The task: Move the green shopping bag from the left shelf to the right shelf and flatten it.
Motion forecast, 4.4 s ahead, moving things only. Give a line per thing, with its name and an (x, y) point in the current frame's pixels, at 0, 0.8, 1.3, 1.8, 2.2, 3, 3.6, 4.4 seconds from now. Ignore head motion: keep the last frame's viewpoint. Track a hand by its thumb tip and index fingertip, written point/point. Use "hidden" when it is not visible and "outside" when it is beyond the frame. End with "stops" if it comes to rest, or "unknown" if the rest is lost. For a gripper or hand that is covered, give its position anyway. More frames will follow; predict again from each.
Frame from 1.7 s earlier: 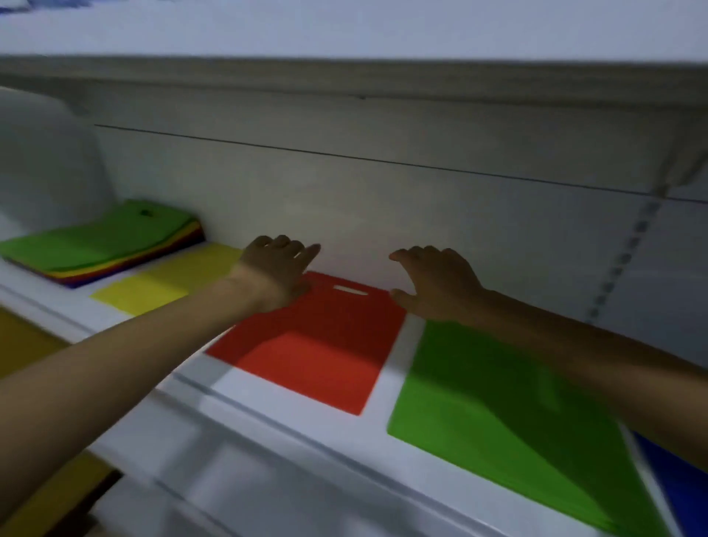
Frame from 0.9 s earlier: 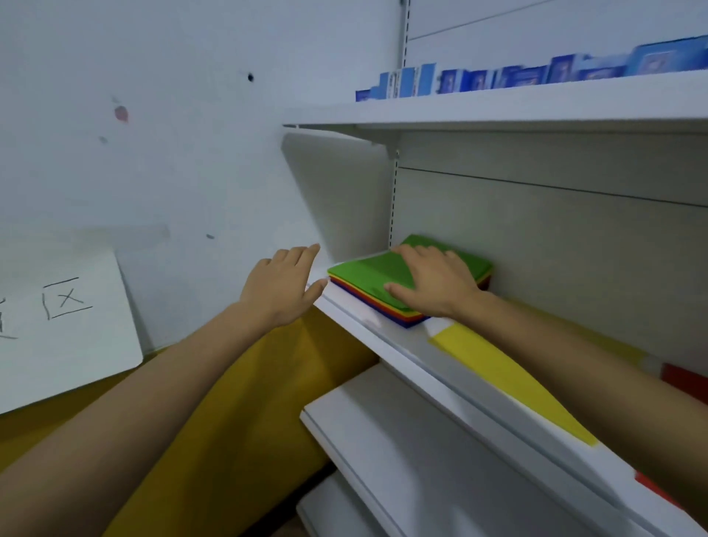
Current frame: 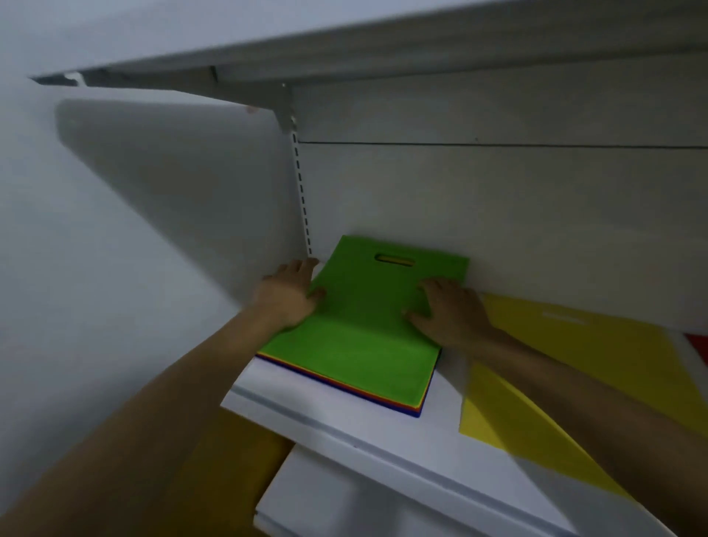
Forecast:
green shopping bag: (363, 318) (366, 322) (371, 305) outside hidden outside outside outside
left hand: (326, 285)/(316, 254) (334, 282)/(326, 268) (333, 228)/(332, 226) (633, 314)/(644, 254) outside outside outside outside
right hand: (402, 309)/(419, 282) (404, 306)/(430, 300) (446, 289)/(487, 289) outside unknown

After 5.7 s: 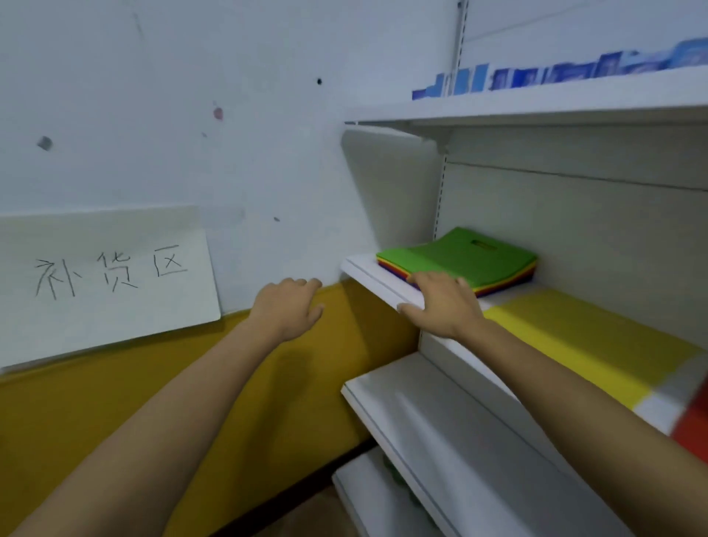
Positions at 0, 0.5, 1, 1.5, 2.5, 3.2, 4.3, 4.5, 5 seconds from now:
green shopping bag: (459, 257) (459, 257) (459, 257) (425, 243) (504, 255) outside hidden hidden hidden
left hand: (325, 299)/(320, 276) (378, 260)/(378, 246) (416, 246)/(418, 246) (430, 249)/(429, 249) (496, 214)/(496, 213) outside outside outside outside
right hand: (397, 301)/(405, 275) (418, 252)/(433, 243) (460, 270)/(481, 263) (460, 268)/(490, 272) (608, 296)/(595, 299) unknown

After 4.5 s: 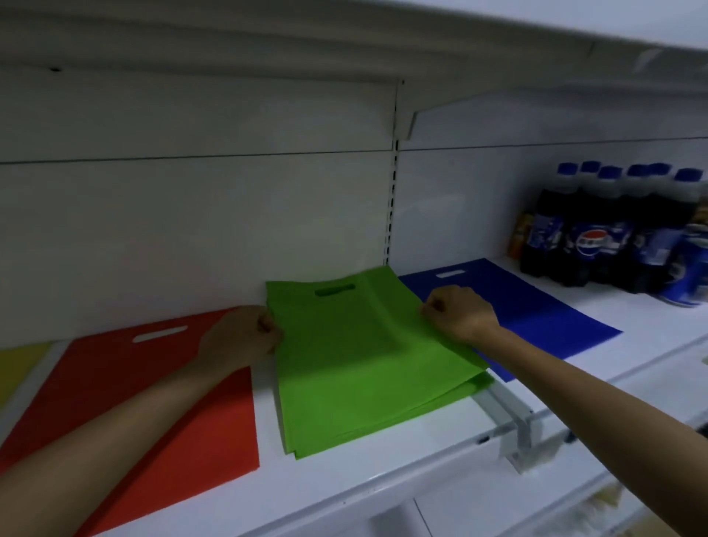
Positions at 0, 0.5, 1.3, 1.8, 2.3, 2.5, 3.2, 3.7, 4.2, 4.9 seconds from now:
green shopping bag: (363, 352) (368, 354) (346, 350) stops
left hand: (278, 332)/(271, 339) (282, 344)/(276, 354) (160, 396)/(135, 367) unknown
right hand: (422, 303)/(427, 312) (425, 319)/(422, 309) (267, 323)/(264, 286) outside unknown

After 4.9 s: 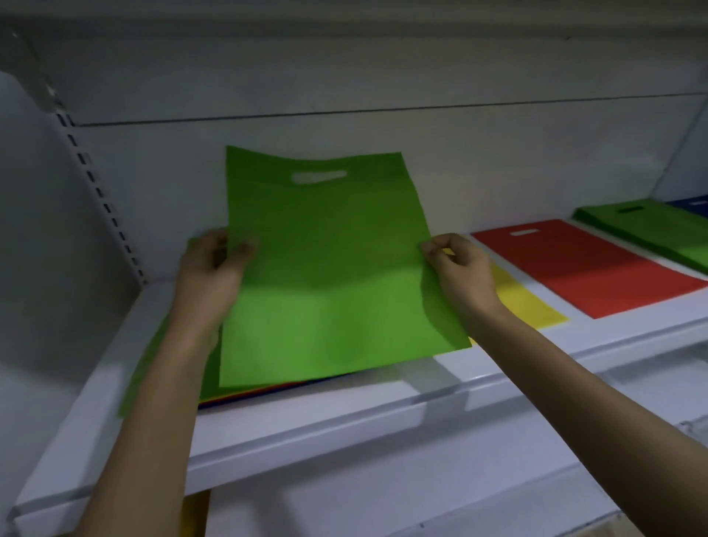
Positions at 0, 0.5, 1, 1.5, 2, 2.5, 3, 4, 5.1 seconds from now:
green shopping bag: (332, 269) (684, 284) outside outside (687, 246) (699, 242) (690, 240) stops
green shopping bag: (155, 360) (155, 360) (155, 360) (155, 360) (155, 360) (155, 360) (155, 360) (155, 360) (279, 293)
left hand: (257, 243)/(255, 229) (608, 281)/(580, 304) outside/(707, 280) (693, 223)/(673, 230) (657, 231)/(639, 233) (693, 215)/(640, 228) (707, 226)/(678, 212) outside (200, 338)/(181, 332)
right hand: (429, 245)/(428, 251) outside outside outside outside outside outside outside/(630, 403) (342, 307)/(311, 300)

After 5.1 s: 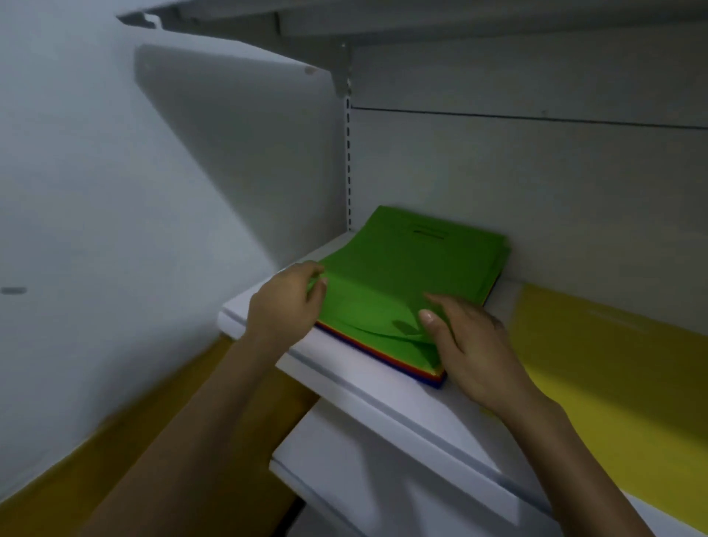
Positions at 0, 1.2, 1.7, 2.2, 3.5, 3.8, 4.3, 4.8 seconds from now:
green shopping bag: (404, 277) (378, 278) (379, 263) (566, 389) hidden hidden hidden hidden
left hand: (324, 274)/(323, 265) (339, 238)/(336, 240) (333, 230)/(335, 231) (480, 292)/(478, 299) outside outside outside outside
right hand: (426, 311)/(420, 295) (428, 289)/(463, 271) (444, 294)/(469, 280) outside unknown

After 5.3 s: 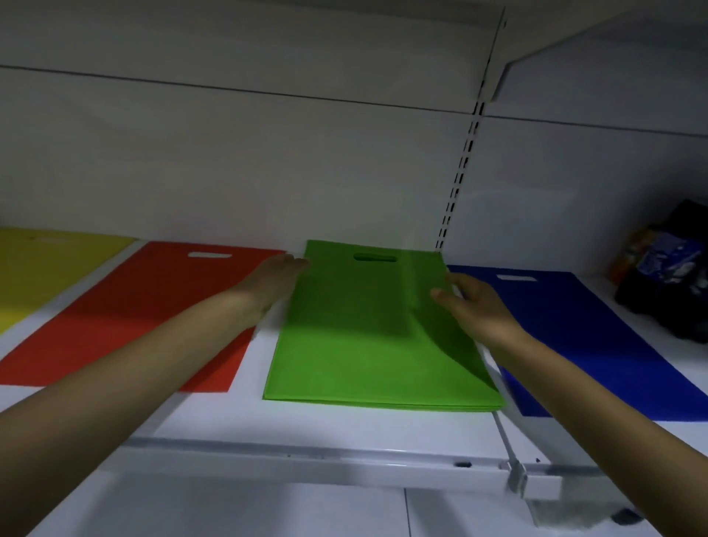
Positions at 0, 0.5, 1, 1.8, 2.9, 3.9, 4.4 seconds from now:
green shopping bag: (376, 327) (386, 296) stops
left hand: (309, 259)/(300, 257) (55, 300)/(36, 247) unknown
right hand: (426, 289)/(435, 273) (152, 268)/(163, 215) outside outside outside outside outside

